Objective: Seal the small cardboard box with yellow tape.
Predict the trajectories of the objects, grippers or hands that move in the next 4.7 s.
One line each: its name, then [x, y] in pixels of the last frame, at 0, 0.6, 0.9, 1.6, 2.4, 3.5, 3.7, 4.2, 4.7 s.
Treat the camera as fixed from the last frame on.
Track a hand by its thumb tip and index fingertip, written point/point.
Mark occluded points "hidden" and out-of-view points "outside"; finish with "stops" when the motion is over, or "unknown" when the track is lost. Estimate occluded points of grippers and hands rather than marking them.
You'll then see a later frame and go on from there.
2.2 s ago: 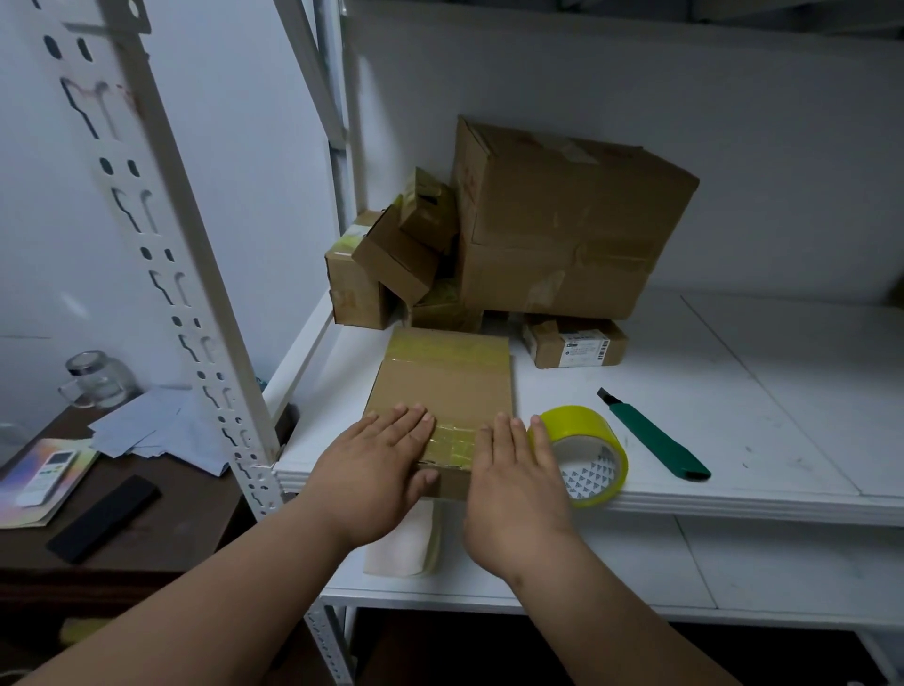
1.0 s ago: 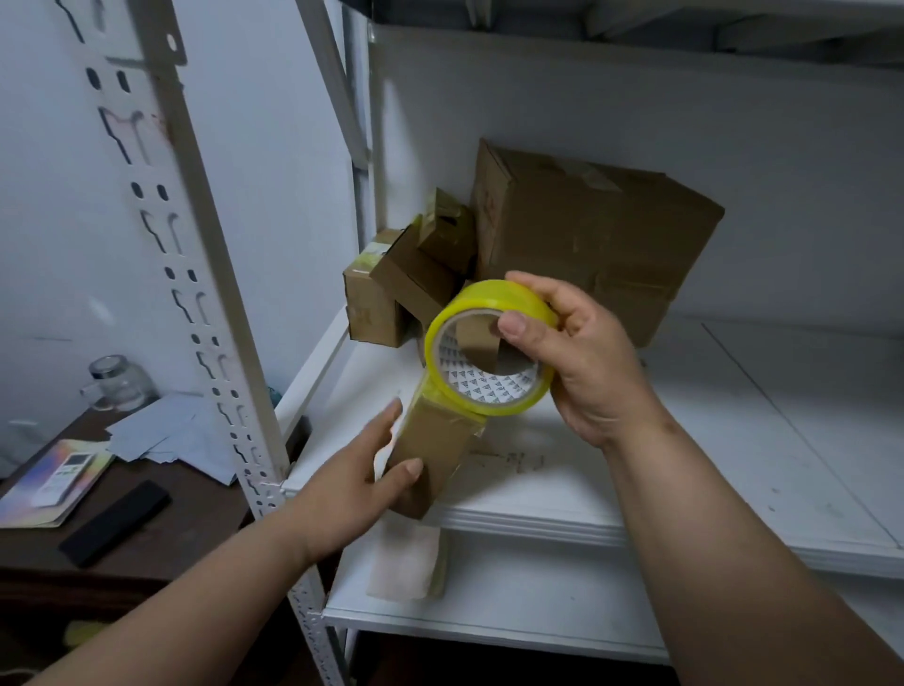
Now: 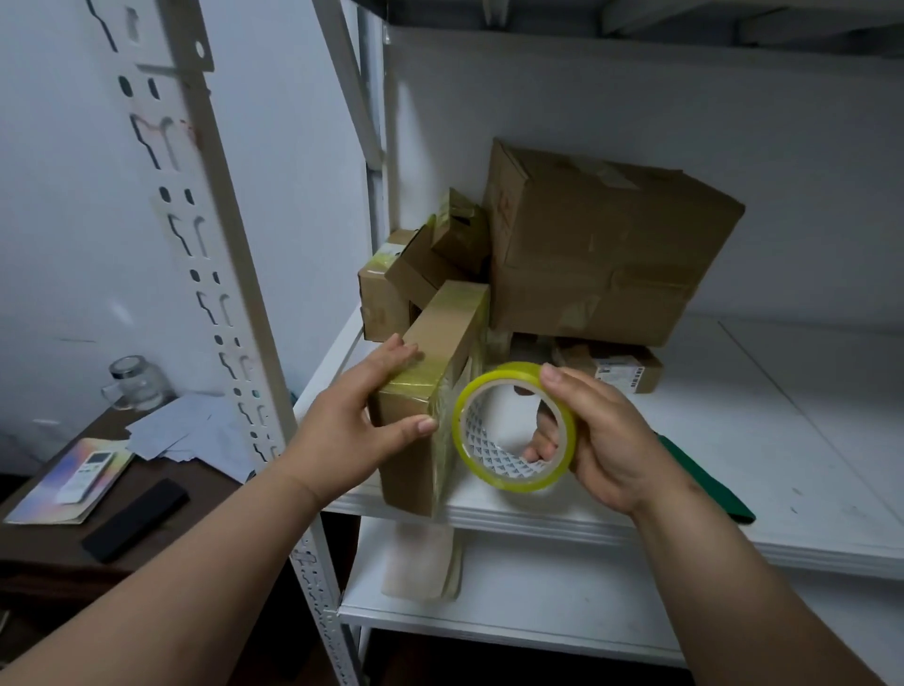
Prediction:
flat cardboard box with yellow tape and a label: [435, 389] [426, 387] [424, 386] [430, 421] [448, 421] [449, 408] [449, 413] [452, 414] [490, 422]
yellow tape roll: [514, 427] [494, 488] [508, 446] [479, 426] [570, 462] [583, 458] [583, 458] [565, 467] [513, 328]
left hand: [432, 425]/[420, 346] [418, 410]/[396, 343] [382, 383]/[362, 361] [405, 489]/[361, 402] [400, 480]/[385, 411] [463, 491]/[457, 440] [449, 481]/[442, 435] [452, 474]/[451, 429] [468, 458]/[463, 410]
right hand: [529, 374]/[515, 393] [474, 456]/[491, 454] [494, 457]/[499, 396] [490, 442]/[490, 406] [559, 459]/[554, 421] [461, 501]/[465, 411] [491, 487]/[488, 413] [570, 466]/[583, 389] [525, 341]/[535, 304]

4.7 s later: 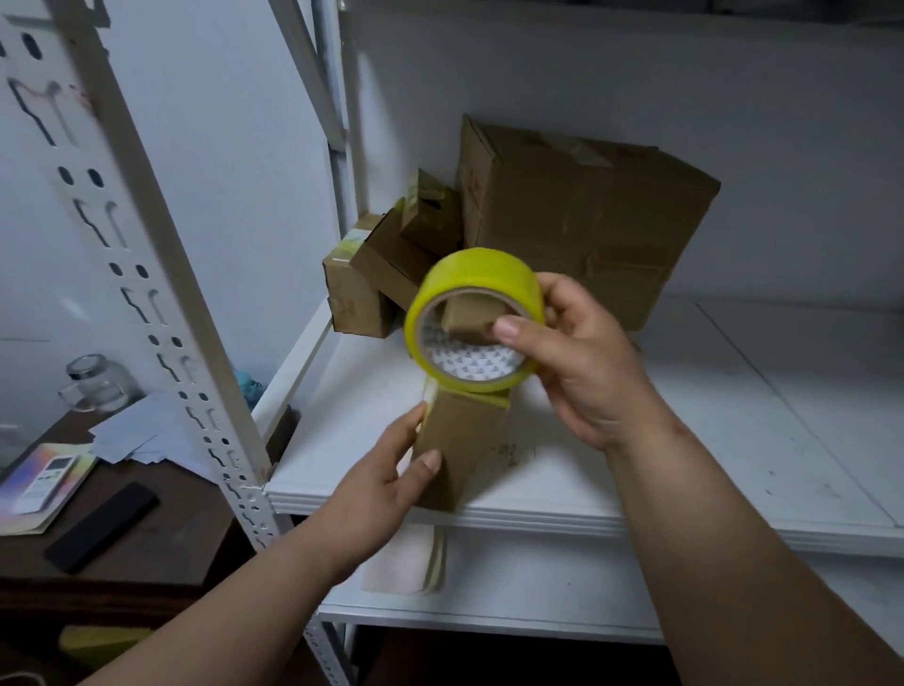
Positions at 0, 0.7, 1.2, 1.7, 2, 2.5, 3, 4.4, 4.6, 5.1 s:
flat cardboard box with yellow tape and a label: [460, 417] [428, 408] [403, 377] [407, 393] [409, 403] [417, 411] [428, 410] [429, 398] stops
yellow tape roll: [475, 320] [413, 315] [501, 373] [434, 408] [402, 432] [520, 420] [574, 441] [582, 423] [559, 440] [578, 442]
left hand: [438, 456]/[433, 405] [464, 427]/[433, 354] [392, 414]/[371, 330] [385, 468]/[348, 405] [407, 506]/[376, 407] [398, 483]/[368, 399] [393, 480]/[382, 403] [447, 488]/[436, 424] [445, 486]/[434, 426] [450, 498]/[438, 422]
right hand: [489, 333]/[501, 292] [425, 314]/[436, 255] [515, 356]/[502, 313] [446, 362]/[437, 345] [389, 382]/[399, 395] [483, 380]/[503, 385] [519, 405]/[555, 413] [523, 464]/[507, 373] [577, 444]/[559, 375] [609, 441]/[562, 374]

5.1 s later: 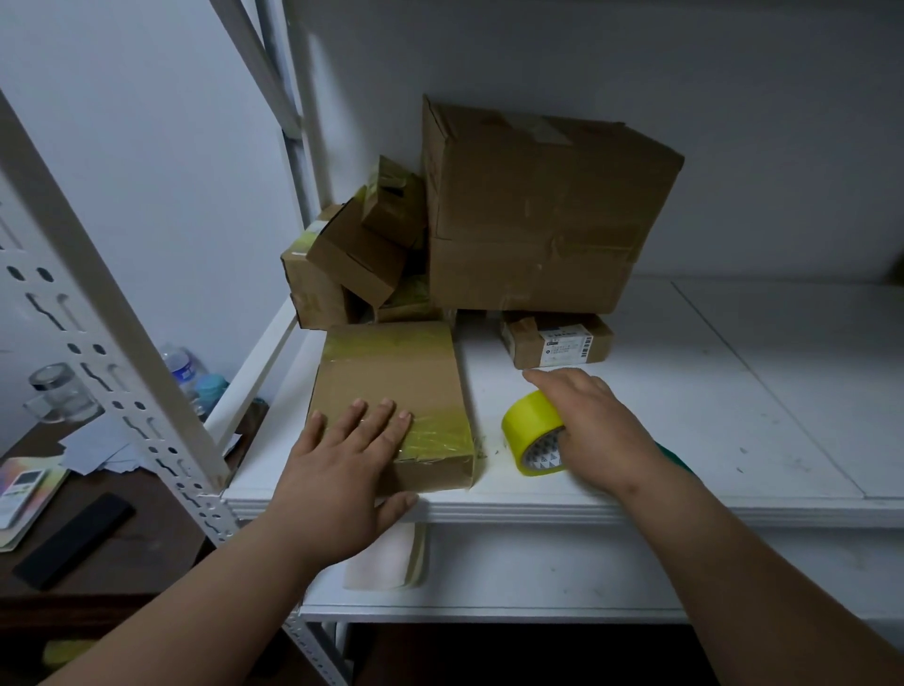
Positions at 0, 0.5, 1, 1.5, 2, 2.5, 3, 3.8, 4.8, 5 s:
yellow tape roll: [540, 431] [554, 431] [554, 431] [539, 434] [551, 433] [561, 427] stops
green utility knife: [672, 457] [672, 457] [659, 409] [600, 395] [607, 396] [611, 464] [571, 489] [572, 485] [632, 412] [605, 424]
left hand: [413, 495]/[402, 418] [466, 488]/[464, 418] [462, 494]/[460, 431] [482, 487]/[499, 399] [487, 473]/[502, 402] [495, 449]/[508, 371] [491, 449]/[512, 372] [489, 455]/[530, 379] stops
right hand: [576, 428]/[527, 362] [604, 422]/[589, 363] [645, 426]/[652, 407] [542, 392]/[540, 380] [566, 386]/[579, 354] [577, 448]/[571, 410] [550, 452]/[531, 429] [555, 448]/[538, 442] [626, 419]/[616, 393] [605, 438]/[602, 399]

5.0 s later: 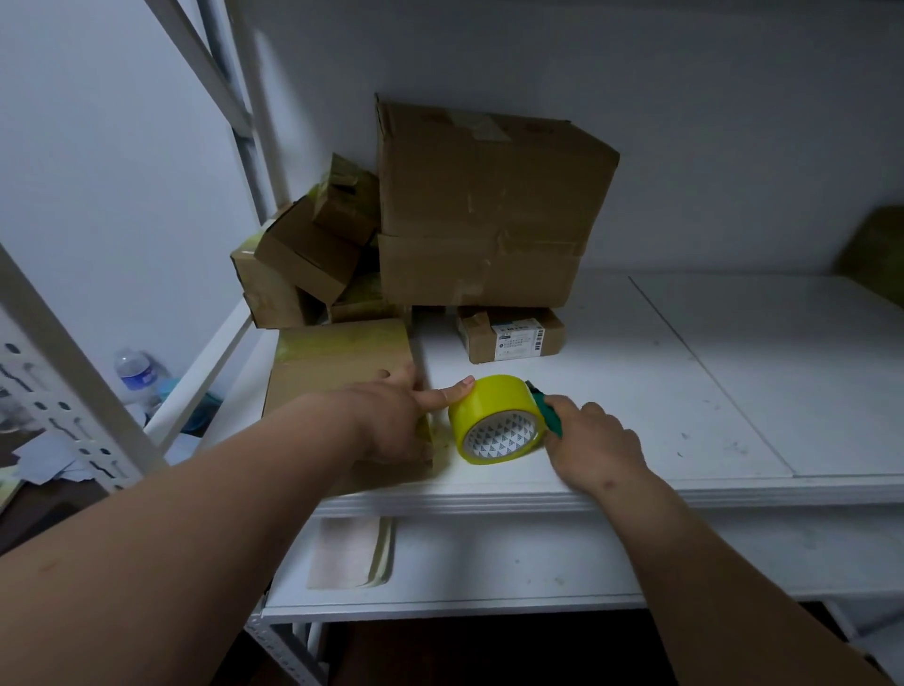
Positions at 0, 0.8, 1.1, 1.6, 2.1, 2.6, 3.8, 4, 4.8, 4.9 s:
flat cardboard box with yellow tape and a label: [345, 382] [337, 384] [322, 391] stops
yellow tape roll: [496, 419] [502, 411] [493, 406] [480, 393] [473, 397] [466, 401] [468, 398] [479, 401] [465, 433] [477, 447]
green utility knife: [547, 413] [557, 453] stops
left hand: [437, 450]/[474, 373] [414, 446]/[421, 367] [419, 400]/[417, 369] [414, 407]/[440, 390] [422, 413]/[440, 397] [420, 396]/[429, 403] [411, 373]/[422, 391] [415, 371]/[428, 389] [405, 382]/[414, 383] [416, 385]/[422, 385]
right hand: [551, 427]/[550, 390] [540, 403]/[509, 366] [533, 405]/[505, 366] [528, 408]/[497, 351] [524, 411]/[496, 353] [516, 417]/[492, 356] [510, 422]/[494, 360] [512, 429]/[508, 369] [472, 448]/[483, 373] [481, 461]/[483, 382]

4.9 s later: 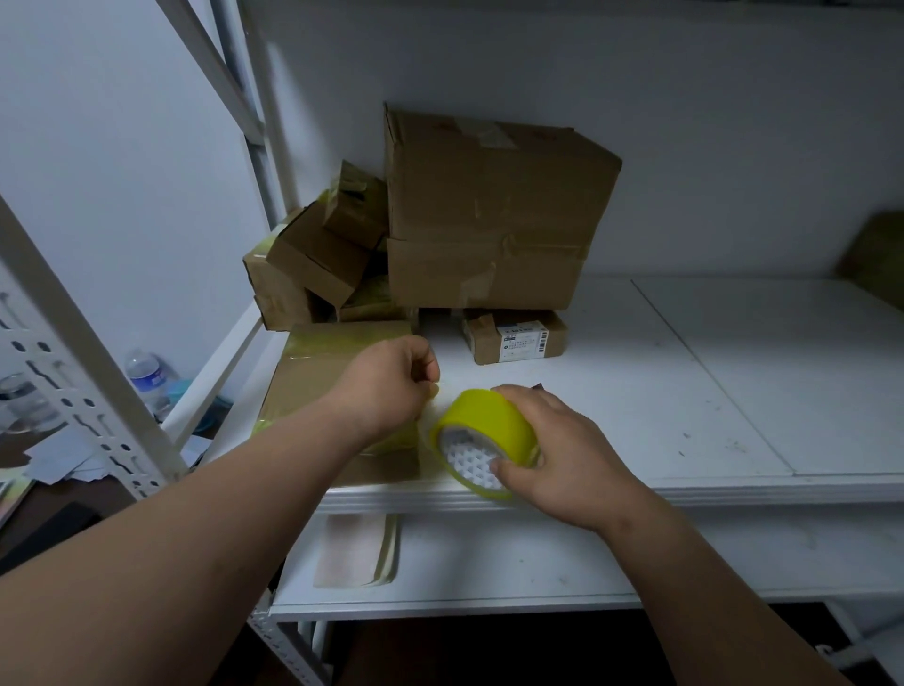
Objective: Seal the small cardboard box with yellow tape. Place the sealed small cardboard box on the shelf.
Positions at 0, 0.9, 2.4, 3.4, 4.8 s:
flat cardboard box with yellow tape and a label: [325, 385] [325, 385] [344, 400] [526, 365] outside
yellow tape roll: [484, 443] [512, 547] stops
left hand: [424, 384]/[431, 384] [494, 451]/[508, 434] [288, 416]/[293, 403] [475, 387]/[464, 345] outside
right hand: [488, 457]/[489, 381] [474, 521]/[518, 487] [371, 451]/[420, 402] [655, 404]/[643, 388] outside

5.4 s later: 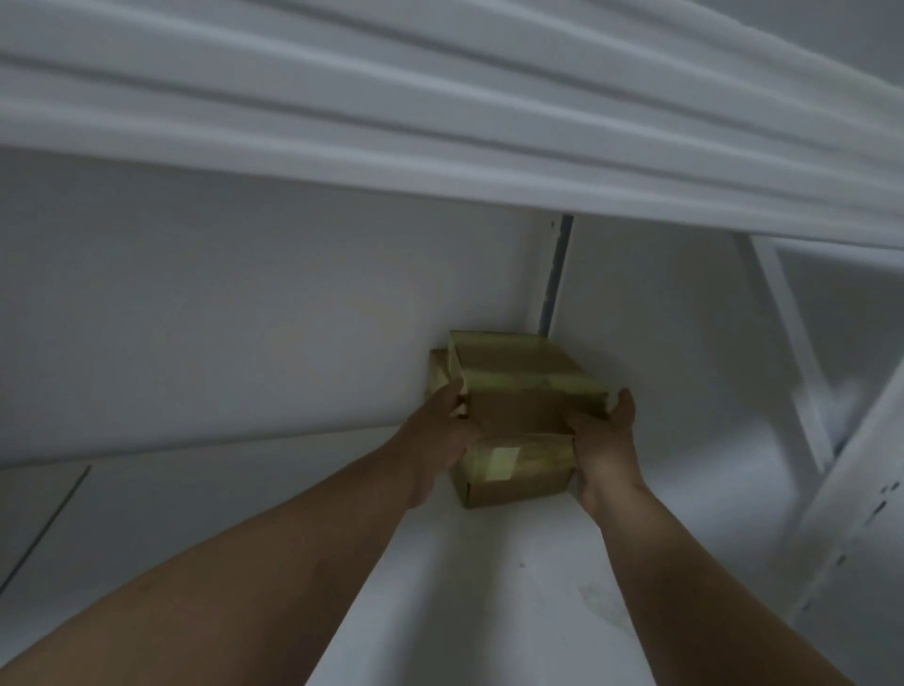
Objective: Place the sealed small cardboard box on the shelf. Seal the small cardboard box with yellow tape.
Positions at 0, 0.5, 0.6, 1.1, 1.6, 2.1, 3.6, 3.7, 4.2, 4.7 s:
left hand: [491, 423]/[469, 378] [418, 477]/[402, 428] [356, 484]/[346, 433] outside unknown
right hand: [565, 411]/[619, 384] [480, 460]/[491, 432] [402, 480]/[425, 444] outside outside unknown

